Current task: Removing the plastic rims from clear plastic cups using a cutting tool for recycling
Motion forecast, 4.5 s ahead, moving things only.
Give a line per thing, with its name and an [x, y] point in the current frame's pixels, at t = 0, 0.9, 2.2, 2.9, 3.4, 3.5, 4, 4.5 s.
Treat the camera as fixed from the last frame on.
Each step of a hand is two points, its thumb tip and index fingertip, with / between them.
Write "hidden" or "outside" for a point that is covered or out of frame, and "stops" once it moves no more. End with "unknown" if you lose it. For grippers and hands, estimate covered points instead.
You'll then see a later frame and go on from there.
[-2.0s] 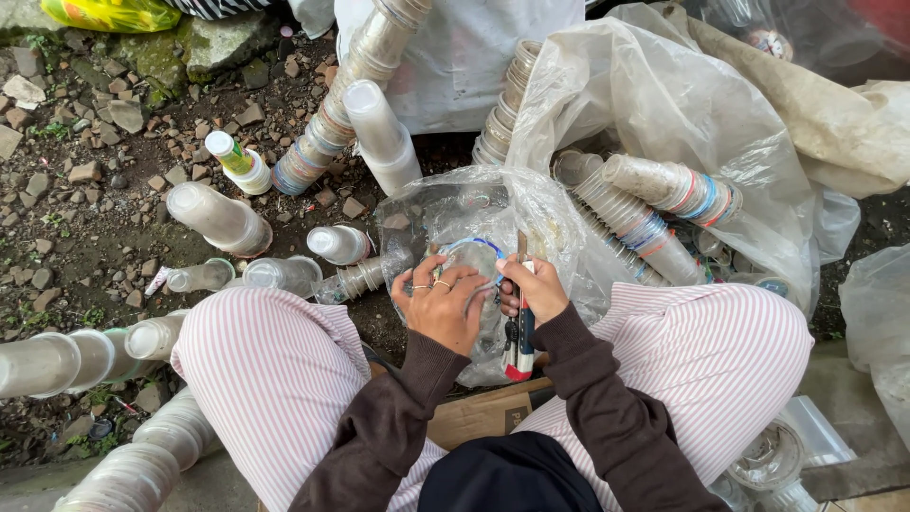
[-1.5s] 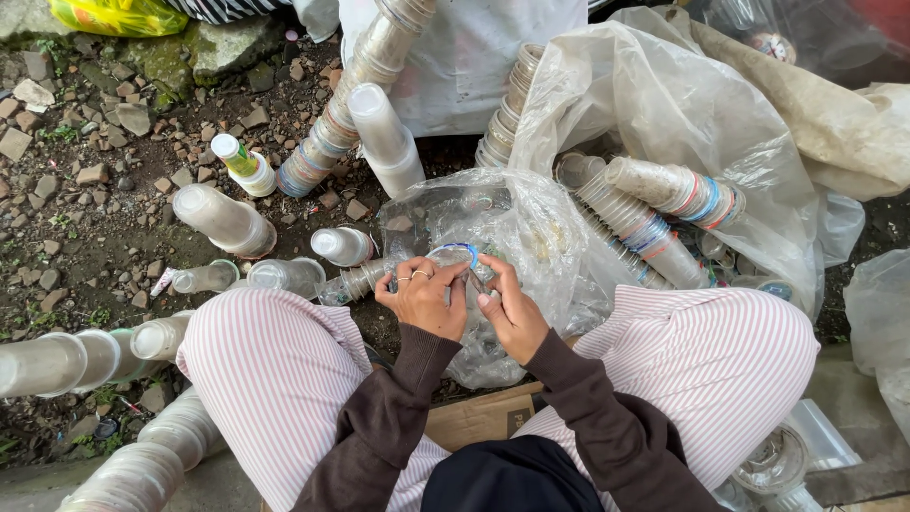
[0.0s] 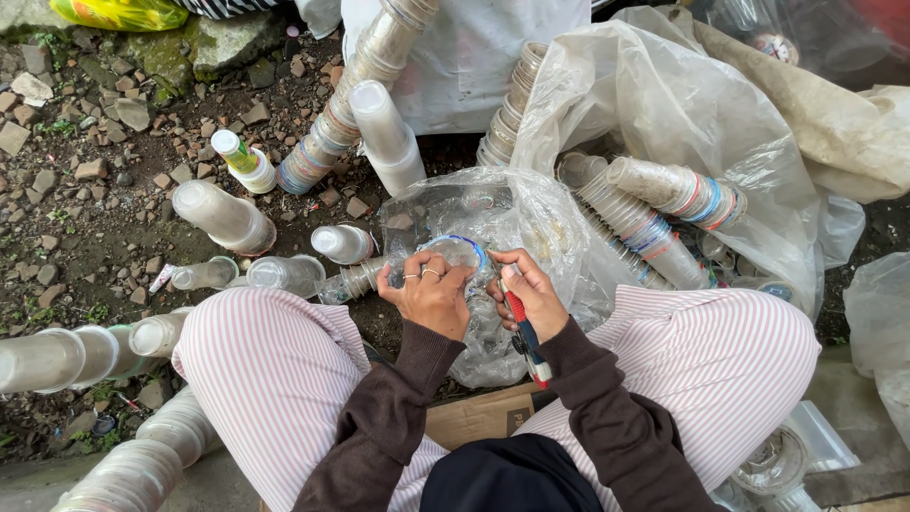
red and black utility knife: [523, 327] [519, 320] [480, 297] [476, 288] [485, 290] stops
left hand: [458, 272]/[469, 278] [457, 276]/[469, 279] [450, 272]/[455, 284] [457, 267]/[462, 288] [466, 277]/[464, 308] stops
right hand: [508, 266]/[491, 256] [504, 260]/[490, 248] [479, 301]/[473, 257] [475, 298]/[472, 277] [491, 293]/[479, 276] [496, 287]/[484, 275] [489, 298]/[478, 279] [487, 295]/[479, 285]

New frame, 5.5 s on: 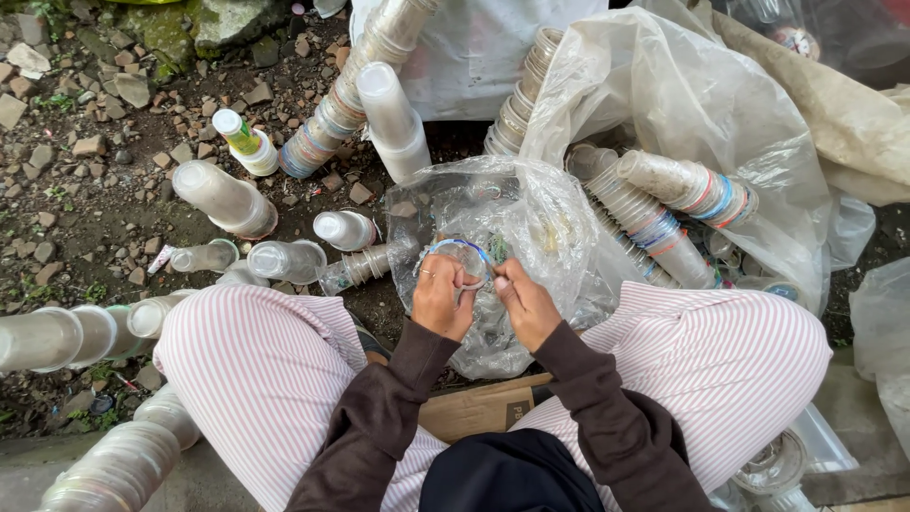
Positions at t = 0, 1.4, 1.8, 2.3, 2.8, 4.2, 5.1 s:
clear plastic cup with blue rim: [455, 262] [459, 260] [456, 259] [478, 277] [489, 303] [458, 298] [457, 306]
red and black utility knife: [500, 283] [509, 278] [532, 301] [533, 322] [515, 285] [497, 304] [500, 311]
left hand: [472, 278]/[459, 291] [477, 277]/[454, 287] [475, 277]/[454, 291] [497, 282]/[459, 229] [513, 334]/[492, 272] [463, 332]/[461, 286] [470, 345]/[464, 302]
right hand: [504, 275]/[492, 282] [508, 256]/[493, 238] [521, 251]/[508, 230] [501, 280]/[507, 283] [493, 293]/[500, 278] [489, 318]/[480, 282] [494, 325]/[490, 308]

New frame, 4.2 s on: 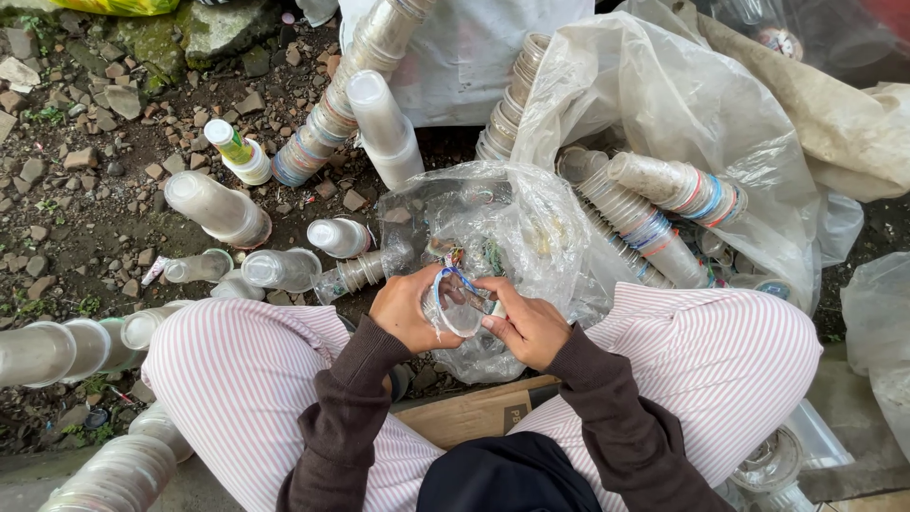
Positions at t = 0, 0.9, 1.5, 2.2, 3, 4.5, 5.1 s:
clear plastic cup with blue rim: [455, 302] [455, 309] [459, 295] [443, 283] [445, 289] [482, 245] [443, 254]
red and black utility knife: [493, 307] [497, 314] [530, 337] [497, 312] [497, 312] [527, 281] [493, 292]
left hand: [461, 335]/[457, 289] [468, 348]/[461, 305] [471, 336]/[465, 261] [465, 307]/[450, 255] [474, 312]/[452, 258] [468, 273]/[457, 285] [466, 283]/[459, 283]
right hand: [486, 321]/[476, 285] [491, 328]/[486, 310] [519, 291]/[498, 281] [498, 319]/[485, 270] [493, 325]/[486, 282] [523, 269]/[513, 262] [487, 294]/[481, 266]

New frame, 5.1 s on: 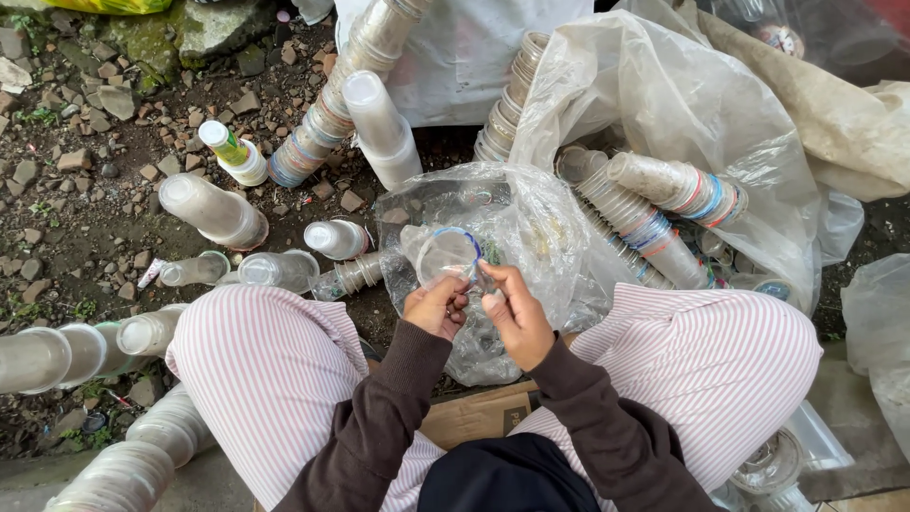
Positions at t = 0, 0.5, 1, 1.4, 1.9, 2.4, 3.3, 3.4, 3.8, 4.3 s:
red and black utility knife: [493, 294] [486, 301] [478, 295] [485, 297] [484, 301] [483, 303] [490, 312] [489, 313] [509, 316] [508, 317]
left hand: [466, 285]/[459, 285] [466, 280]/[453, 284] [460, 278]/[448, 281] [459, 279]/[451, 280] [461, 277]/[452, 278] [459, 280]/[449, 283] [464, 280]/[452, 297] [465, 282]/[450, 299] [463, 290]/[455, 298] [465, 292]/[439, 277]
right hand: [488, 296]/[481, 269] [476, 304]/[472, 271] [478, 307]/[471, 273] [482, 292]/[465, 278] [480, 306]/[478, 256] [474, 314]/[468, 279] [480, 322]/[477, 265] [477, 324]/[473, 268] [471, 319]/[460, 274] [468, 311]/[461, 276]

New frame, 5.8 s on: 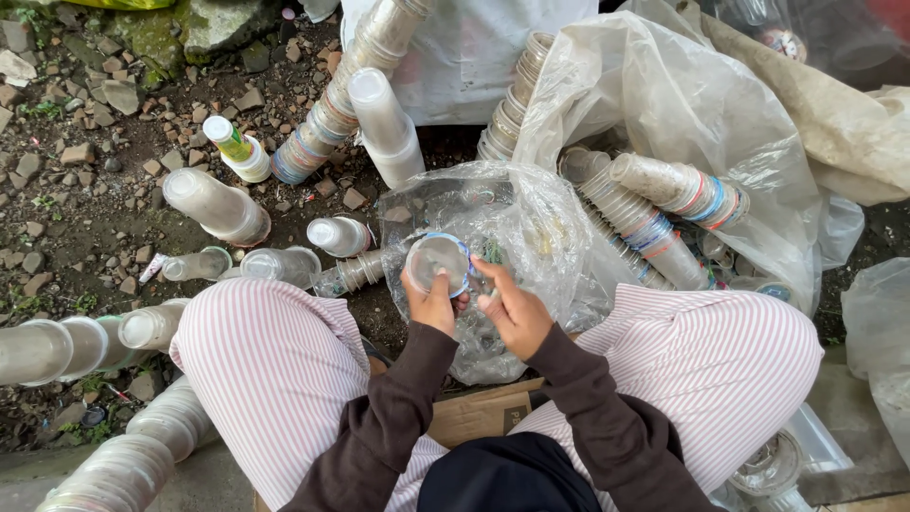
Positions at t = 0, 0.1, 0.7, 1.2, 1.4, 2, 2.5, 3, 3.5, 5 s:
red and black utility knife: [492, 294] [489, 300] [479, 287] [511, 326] [515, 316] [504, 306] [479, 287] [501, 271] [507, 315] [488, 296]
left hand: [441, 274]/[415, 256] [440, 274]/[407, 247] [447, 287]/[402, 241] [461, 266]/[406, 243] [460, 272]/[455, 279] [459, 284]/[455, 286] [461, 284]/[451, 290] [461, 282]/[446, 284] [451, 279]/[440, 280] [451, 283]/[448, 281]
right hand: [484, 295]/[473, 264] [480, 304]/[473, 261] [472, 297]/[472, 280] [500, 276]/[485, 268] [509, 264]/[495, 259] [476, 294]/[476, 264] [474, 292]/[472, 264] [498, 267]/[485, 242] [494, 279]/[482, 240] [479, 302]/[478, 252]

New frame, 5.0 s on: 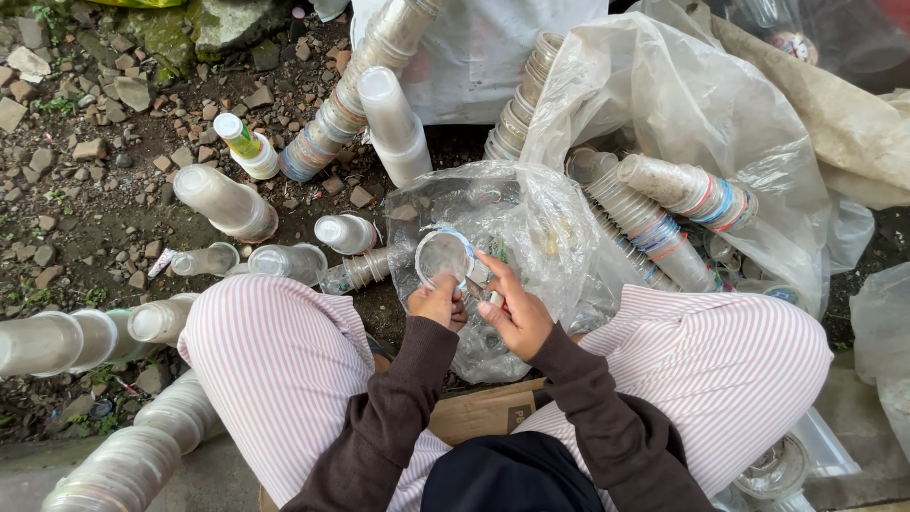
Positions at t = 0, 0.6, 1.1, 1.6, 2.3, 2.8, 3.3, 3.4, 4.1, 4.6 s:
red and black utility knife: [492, 297] [489, 290] [489, 296] [477, 287] [514, 302] [524, 259] [487, 295] [490, 297] [535, 308] [519, 322]
left hand: [456, 284]/[452, 282] [460, 288]/[444, 269] [452, 281]/[435, 260] [461, 267]/[471, 284] [468, 259]/[467, 288] [465, 268]/[460, 297] [472, 282]/[458, 299] [472, 285]/[460, 299] [460, 284]/[455, 295] [449, 274]/[454, 288]
right hand: [483, 303]/[483, 253] [478, 294]/[473, 273] [475, 299]/[473, 256] [479, 293]/[471, 261] [487, 288]/[478, 252] [521, 254]/[512, 222] [482, 307]/[481, 260] [482, 305]/[480, 259] [484, 296]/[471, 269] [504, 277]/[485, 259]

